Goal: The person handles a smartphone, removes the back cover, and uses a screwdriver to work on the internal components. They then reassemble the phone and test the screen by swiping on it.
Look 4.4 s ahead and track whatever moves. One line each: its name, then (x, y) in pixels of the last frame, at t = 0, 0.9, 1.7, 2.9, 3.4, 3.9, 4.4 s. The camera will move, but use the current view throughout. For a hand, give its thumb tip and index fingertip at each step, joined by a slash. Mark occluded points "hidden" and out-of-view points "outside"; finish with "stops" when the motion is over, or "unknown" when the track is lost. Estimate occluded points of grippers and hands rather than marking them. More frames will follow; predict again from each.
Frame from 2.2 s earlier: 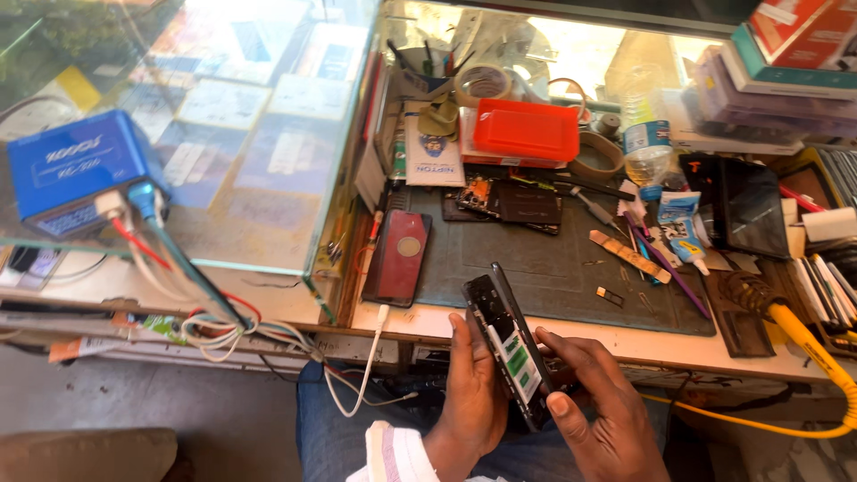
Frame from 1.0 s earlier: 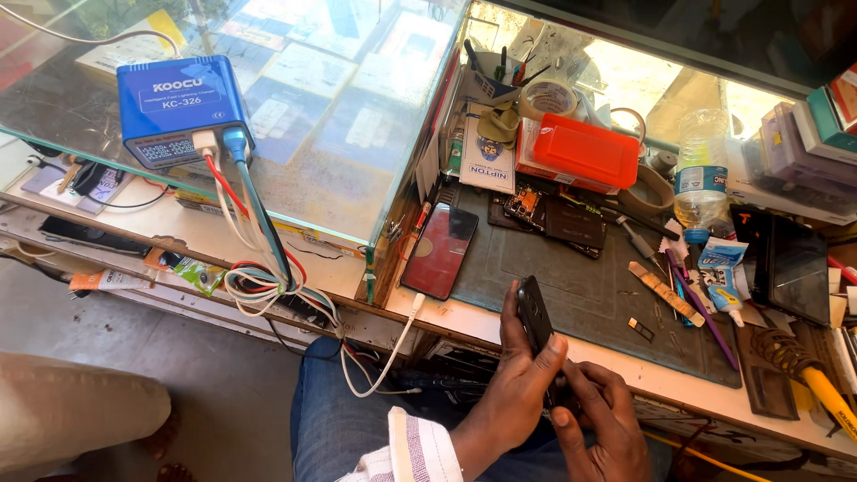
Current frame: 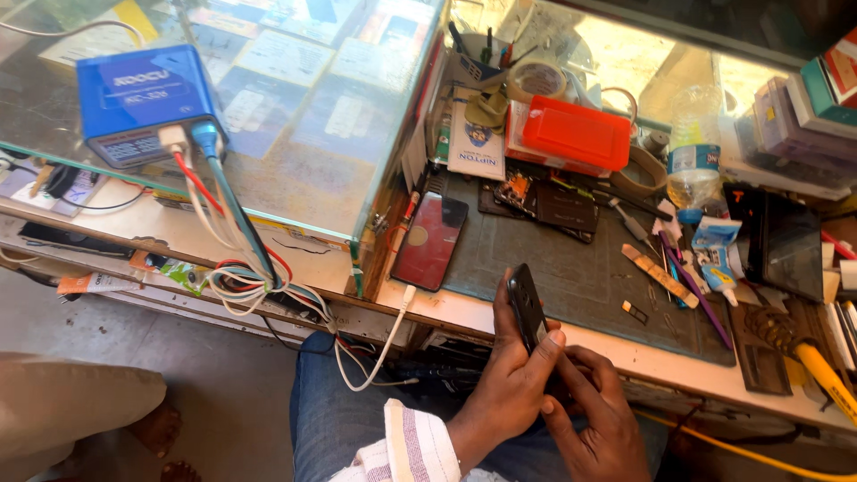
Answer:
black smartphone with red wallpaper: (532, 324) (524, 324) (547, 355) (555, 422) outside outside (564, 457)
black phone back cover: (530, 317) (524, 324) (547, 355) (555, 422) outside hidden hidden
left hand: (553, 335)/(505, 273) (523, 313)/(523, 288) (541, 329)/(568, 311) (560, 423)/(561, 406) outside/(533, 462) outside/(523, 474) (525, 468)/(541, 436)
right hand: (544, 399)/(554, 350) (535, 409)/(534, 381) (582, 427)/(561, 443) (617, 415)/(616, 442) (581, 475)/outside outside outside/(579, 452)

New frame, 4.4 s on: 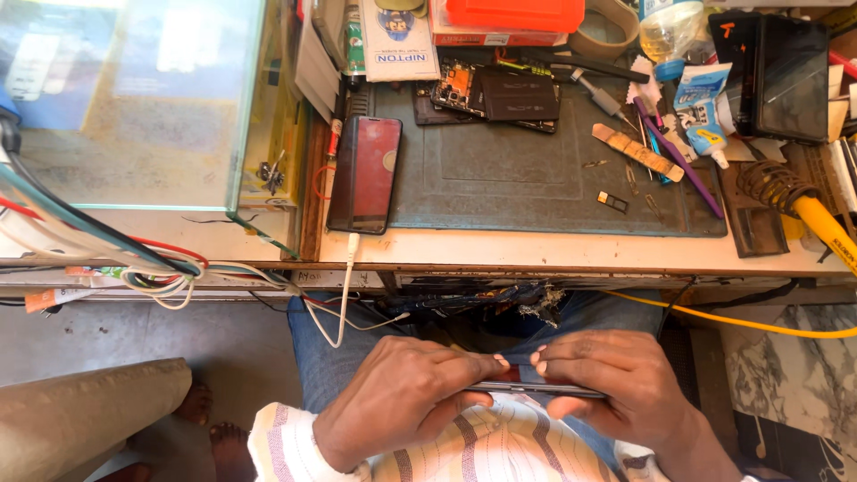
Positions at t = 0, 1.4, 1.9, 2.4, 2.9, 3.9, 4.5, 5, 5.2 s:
black smartphone with red wallpaper: (529, 384) (474, 316) (480, 335) (479, 343) (470, 340) (470, 328) (446, 324) (431, 328) (429, 326)
small black SIM tray: (612, 202) (612, 202) (612, 202) (612, 202) (612, 202) (612, 202) (603, 203) (583, 258) (550, 297)
left hand: (487, 406)/(502, 369) (432, 309)/(441, 284) (441, 325)/(465, 307) (461, 347)/(477, 331) (479, 356)/(493, 336) (427, 321)/(448, 304) (427, 293)/(430, 265) (413, 284)/(419, 256) (414, 285)/(420, 259)
right hand: (546, 418)/(547, 373) (526, 408)/(555, 325) (511, 377)/(523, 318) (484, 376)/(498, 292) (473, 360)/(484, 295) (511, 377)/(509, 319) (605, 205)/(614, 189) (585, 258)/(590, 247) (527, 356)/(523, 344)

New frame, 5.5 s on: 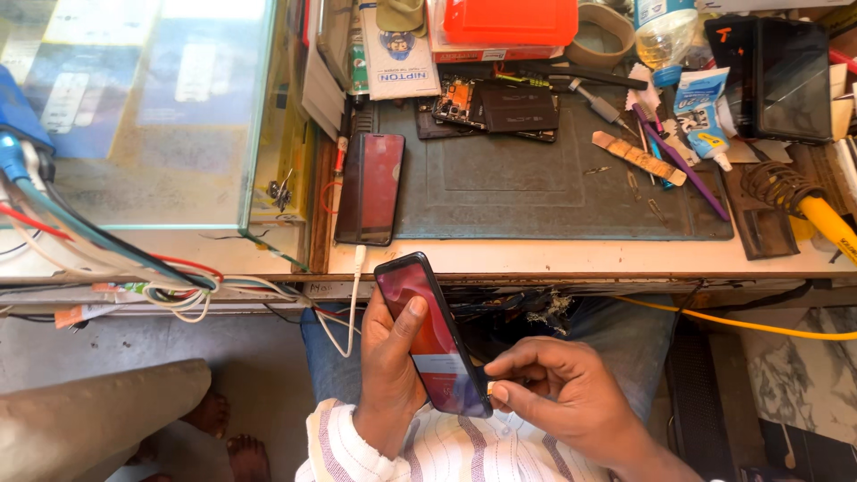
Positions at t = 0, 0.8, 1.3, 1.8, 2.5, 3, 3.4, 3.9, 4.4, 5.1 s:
black smartphone with red wallpaper: (433, 336) (433, 333) (426, 326) (452, 332) (480, 329) (522, 387) (507, 368) (509, 329) (586, 112) outside
left hand: (419, 300)/(420, 271) (439, 306)/(421, 275) (433, 293)/(413, 261) (467, 299)/(454, 268) (437, 315)/(427, 270) (494, 458)/(493, 332) (477, 434)/(477, 324) (504, 393)/(474, 289) (562, 183)/(534, 73) outside
right hand: (502, 392)/(493, 377) (501, 379)/(493, 359) (520, 379)/(493, 351) (504, 388)/(492, 378) (557, 342)/(540, 321) (569, 334)/(543, 334) (571, 343)/(532, 316) (549, 361)/(536, 292) (591, 242)/(596, 217) (563, 242)/(568, 236)

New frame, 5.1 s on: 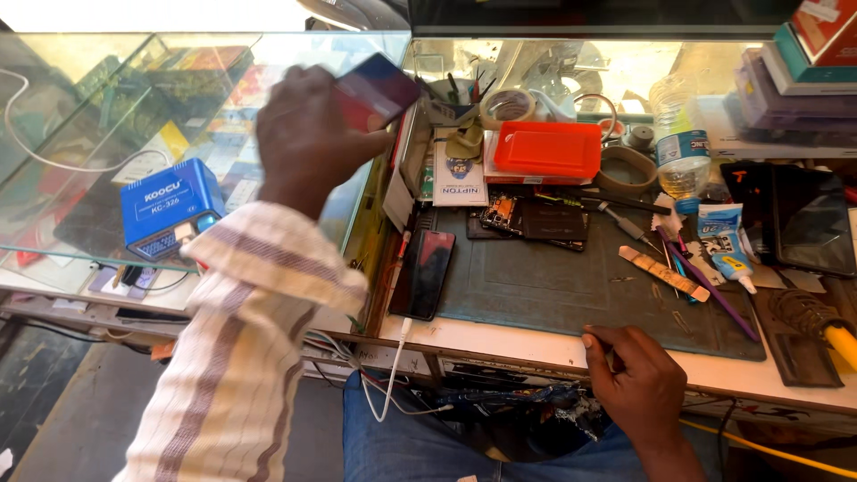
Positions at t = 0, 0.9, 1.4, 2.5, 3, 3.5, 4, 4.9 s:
black smartphone with red wallpaper: (371, 96) (344, 131) (342, 134) (328, 159) stops
dark smartphone with charging lead: (423, 273) (423, 273) (423, 273) (430, 261) (473, 293) (491, 292) (499, 292) (504, 295)
left hand: (383, 130)/(333, 99) (368, 154)/(305, 139) (367, 157)/(307, 154) (451, 294)/(420, 236) (485, 325)/(447, 248) (512, 314)/(480, 274) (519, 311)/(488, 286) (522, 313)/(486, 290)
right hand: (586, 336)/(592, 331) (592, 326)/(599, 326) (592, 339)/(597, 335) (609, 342)/(613, 339) (603, 339)/(607, 338) (602, 340)/(607, 340) (595, 335)/(595, 329) (521, 334)/(538, 266)

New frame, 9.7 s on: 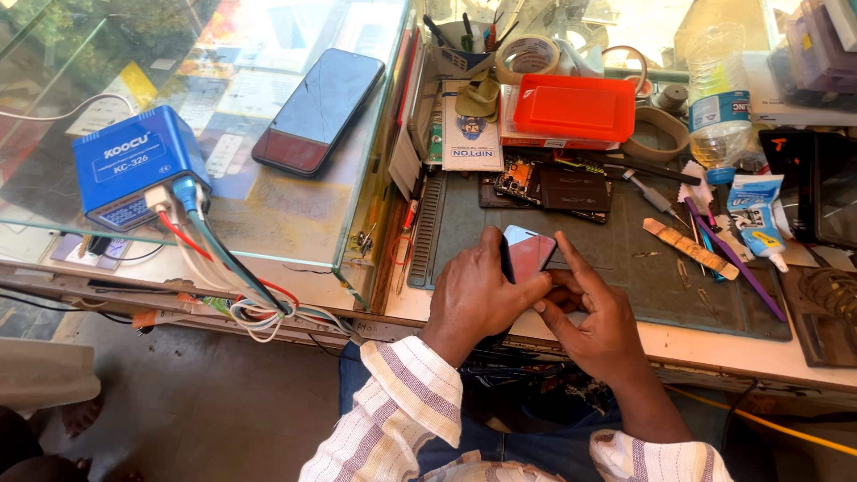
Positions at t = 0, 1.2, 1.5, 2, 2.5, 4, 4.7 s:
dark smartphone with charging lead: (525, 261) (236, 408) (230, 411) (240, 374) (234, 374) (244, 379) (245, 381)
left hand: (545, 280)/(498, 248) (248, 417)/(193, 381) (195, 448)/(156, 420) (205, 418)/(165, 398) (212, 400)/(171, 381) (236, 399)/(182, 378) (238, 400)/(189, 378)
right hand: (534, 307)/(560, 234) (312, 419)/(267, 319) (288, 405)/(229, 330) (309, 363)/(258, 304) (279, 392)/(232, 301) (282, 411)/(230, 303) (276, 417)/(223, 305)

